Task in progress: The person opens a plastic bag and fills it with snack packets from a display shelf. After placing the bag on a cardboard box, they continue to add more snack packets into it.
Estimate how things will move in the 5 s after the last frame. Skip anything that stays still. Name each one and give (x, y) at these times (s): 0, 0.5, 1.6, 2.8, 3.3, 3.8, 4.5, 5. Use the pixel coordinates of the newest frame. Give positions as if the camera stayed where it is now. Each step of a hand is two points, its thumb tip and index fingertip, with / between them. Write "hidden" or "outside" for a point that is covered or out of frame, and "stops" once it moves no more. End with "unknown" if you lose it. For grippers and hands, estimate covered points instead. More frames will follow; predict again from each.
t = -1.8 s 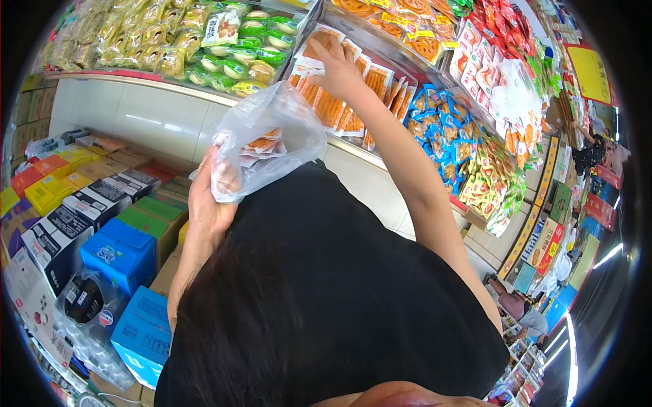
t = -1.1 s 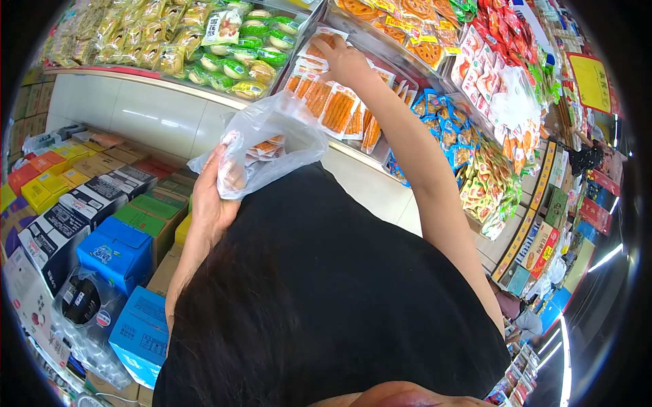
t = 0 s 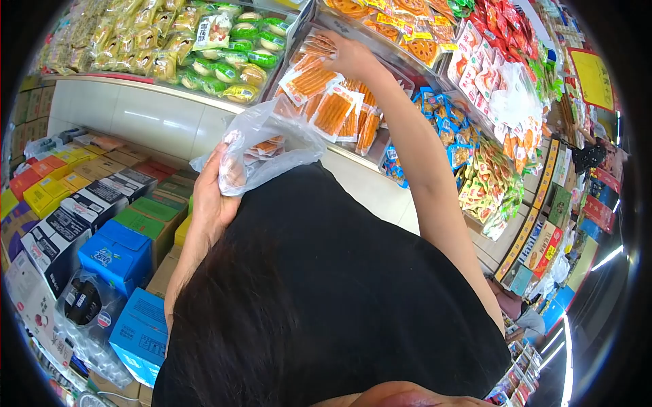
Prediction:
translucent plastic bag: (269, 148) (268, 147) (255, 159) (258, 159) (269, 160) (269, 156) (267, 162) (260, 165)
bunch of orange snack packets: (321, 46) (328, 45) (316, 55) hidden (268, 159) (270, 154) (267, 158) (260, 162)
bunch of orange snack packets: hidden hidden hidden (308, 106) (309, 97) (345, 91) (335, 124) (339, 126)
left hand: (220, 146)/(233, 139) (218, 145)/(230, 140) (210, 162)/(220, 154) (228, 158)/(242, 146) (217, 157)/(233, 146) (219, 152)/(230, 144) (213, 158)/(228, 150) (208, 161)/(222, 154)
right hand: (326, 64)/(321, 34) (338, 62)/(337, 34) (322, 74)/(317, 38) (270, 167)/(261, 150) (309, 96)/(301, 79) (362, 77)/(360, 72) (343, 128)/(321, 99) (352, 131)/(337, 104)

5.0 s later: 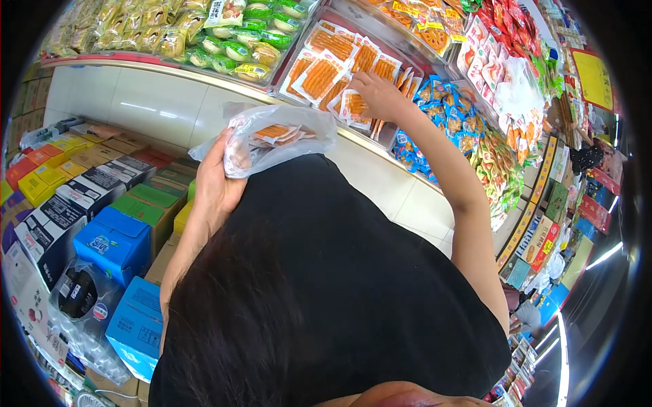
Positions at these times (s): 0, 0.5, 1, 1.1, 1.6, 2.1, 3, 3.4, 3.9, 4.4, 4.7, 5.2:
translucent plastic bag: (277, 138) (275, 141) (271, 141) (271, 140) (264, 138) (269, 137) (269, 134) (274, 133) (282, 133) (268, 135) (271, 131) (282, 129)
bunch of orange snack packets: (356, 105) (353, 106) (342, 101) (334, 98) (320, 88) (321, 90) (313, 86) (318, 88) (327, 92) (335, 136) (351, 124) (310, 133)
left hand: (221, 133)/(236, 126) (221, 135)/(235, 129) (222, 135)/(234, 131) (222, 136)/(233, 131) (219, 134)/(228, 128) (223, 132)/(234, 126) (226, 128)/(235, 126) (230, 125)/(239, 121) (235, 123)/(244, 119) (236, 123)/(251, 115) (242, 114)/(250, 107) (270, 118)/(281, 109)
right hand: (364, 113)/(351, 86) (361, 116)/(347, 88) (352, 113)/(343, 89) (342, 102)/(330, 82) (335, 97)/(318, 65) (333, 105)/(321, 77) (326, 101)/(310, 66) (325, 103)/(323, 76) (328, 110)/(328, 81) (314, 134)/(314, 139) (342, 111)/(327, 129) (287, 117)/(279, 127)

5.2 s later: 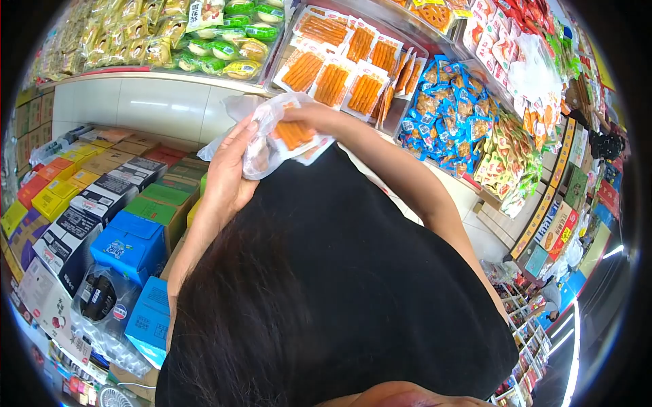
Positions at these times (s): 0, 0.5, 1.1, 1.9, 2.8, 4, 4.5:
translucent plastic bag: (265, 134) (267, 138) (275, 143) (269, 137) (279, 130) stops
bunch of orange snack packets: (296, 134) (276, 135) (273, 139) (265, 134) (272, 127) stops
bunch of orange snack packets: (332, 82) (332, 82) (329, 88) (320, 88) (320, 89) (318, 83) (299, 73)
left hand: (250, 126)/(264, 112) (242, 128)/(256, 114) (238, 134)/(250, 121) (230, 131)/(241, 120) (239, 122)/(251, 114) (234, 119)/(246, 111) (236, 124)/(247, 115)
right hand: (279, 115)/(273, 125) (280, 124)/(278, 127) (332, 98)/(322, 87) (331, 85)/(321, 76) (308, 79)/(302, 61) (333, 81)/(322, 69) (301, 73)/(286, 63)

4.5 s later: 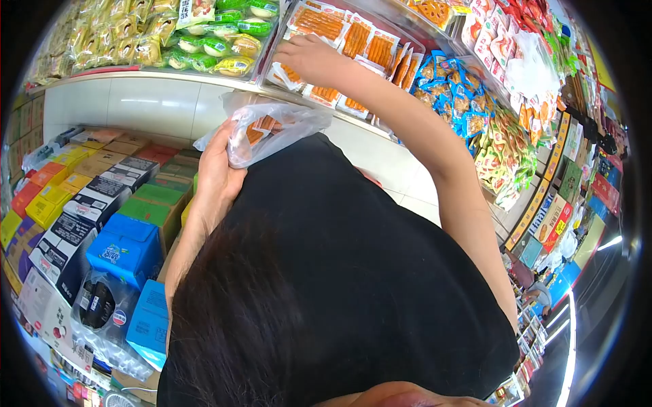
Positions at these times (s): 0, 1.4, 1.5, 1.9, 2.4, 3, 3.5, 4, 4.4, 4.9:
translucent plastic bag: (270, 130) (255, 139) (254, 141) (251, 145) (243, 158) (247, 151) (240, 156) (240, 155) (239, 154) (235, 150)
bunch of orange snack packets: (262, 128) (248, 136) (247, 139) (245, 143) hidden hidden hidden hidden hidden hidden
bunch of orange snack packets: (293, 69) (295, 63) (296, 62) (290, 111) (255, 151) (252, 147) (244, 154) (244, 152) (243, 151) (239, 148)
bunch of orange snack packets: hidden hidden hidden hidden (317, 100) (317, 100) (317, 98) (320, 71) (345, 98) (349, 94)
left hand: (230, 124)/(241, 114) (214, 134)/(226, 122) (216, 136)/(227, 125) (214, 138)/(226, 126) (228, 150)/(241, 136) (211, 151)/(224, 137) (210, 155)/(220, 142) (210, 154)/(219, 143) stops
right hand: (296, 69)/(280, 59) (299, 70)/(295, 49) (303, 76)/(296, 58) (292, 135)/(282, 100) (257, 147)/(254, 136) (316, 99)/(303, 83) (333, 90)/(316, 75) (334, 69)/(327, 54) (356, 98)/(344, 76) (364, 102)/(353, 77)

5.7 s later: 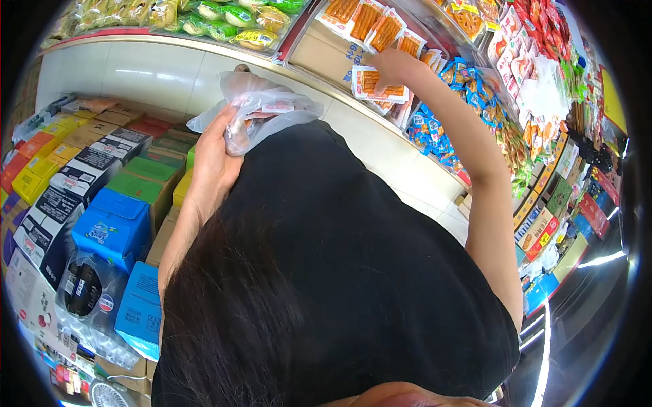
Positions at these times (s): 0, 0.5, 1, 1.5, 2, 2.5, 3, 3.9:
translucent plastic bag: (263, 114) (273, 97) (284, 103) (284, 109) (278, 112) (276, 115) (281, 133) (317, 171)
bunch of orange snack packets: (270, 109) (280, 92) (290, 98) (291, 104) (285, 107) (284, 109) hidden hidden
bunch of orange snack packets: (378, 84) (381, 78) (402, 52) (393, 70) (386, 74) (387, 77) (313, 147) (468, 246)
left hand: (229, 109)/(240, 99) (240, 92)/(250, 84) (249, 95)/(256, 87) (249, 101)/(257, 94) (243, 106)/(249, 99) (239, 109)/(248, 100) (250, 113)/(268, 97) (130, 195)/(215, 109)
right hand: (383, 93)/(370, 66) (381, 88)/(372, 62) (391, 54)/(396, 42) (382, 73)/(381, 60) (381, 80)/(379, 50) (386, 86)/(391, 51) (312, 136)/(297, 116) (371, 153)/(390, 114)

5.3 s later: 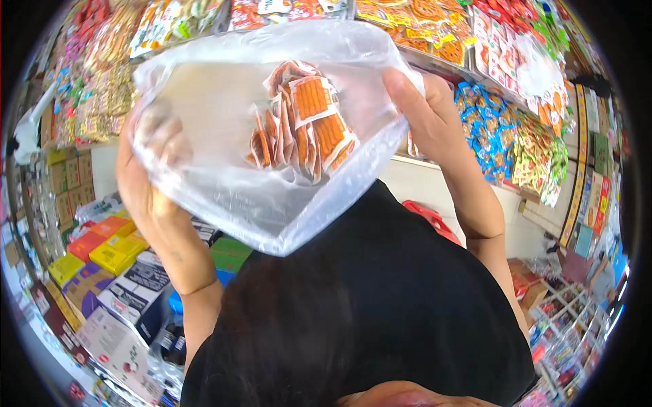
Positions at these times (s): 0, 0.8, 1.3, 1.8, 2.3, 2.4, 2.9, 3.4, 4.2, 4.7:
translucent plastic bag: (270, 132) (398, 134) (394, 126) (363, 118) (357, 113) (355, 113) (355, 115) (358, 114) (372, 113) (406, 121)
bunch of orange snack packets: (319, 117) (433, 130) hidden hidden hidden hidden hidden hidden hidden hidden
bunch of orange snack packets: (425, 136) (425, 136) (425, 136) (423, 123) (432, 121) (442, 119) (430, 102) (429, 101) (449, 99) (554, 102)
left hand: (132, 109)/(136, 112) (201, 99)/(207, 95) (233, 135)/(244, 113) (244, 135)/(257, 102) (238, 123)/(245, 94) (238, 125)/(245, 97) (241, 126)/(248, 95) (252, 114)/(262, 84) (258, 110)/(270, 93) (313, 97)/(325, 95)
right hand: (387, 76)/(368, 102) (500, 109)/(465, 126) (473, 94)/(448, 102) (407, 142)/(429, 114) (429, 139)/(440, 110) (440, 132)/(452, 102) (392, 109)/(415, 81) (402, 107)/(418, 79) (447, 111)/(462, 87) (551, 142)/(561, 105)

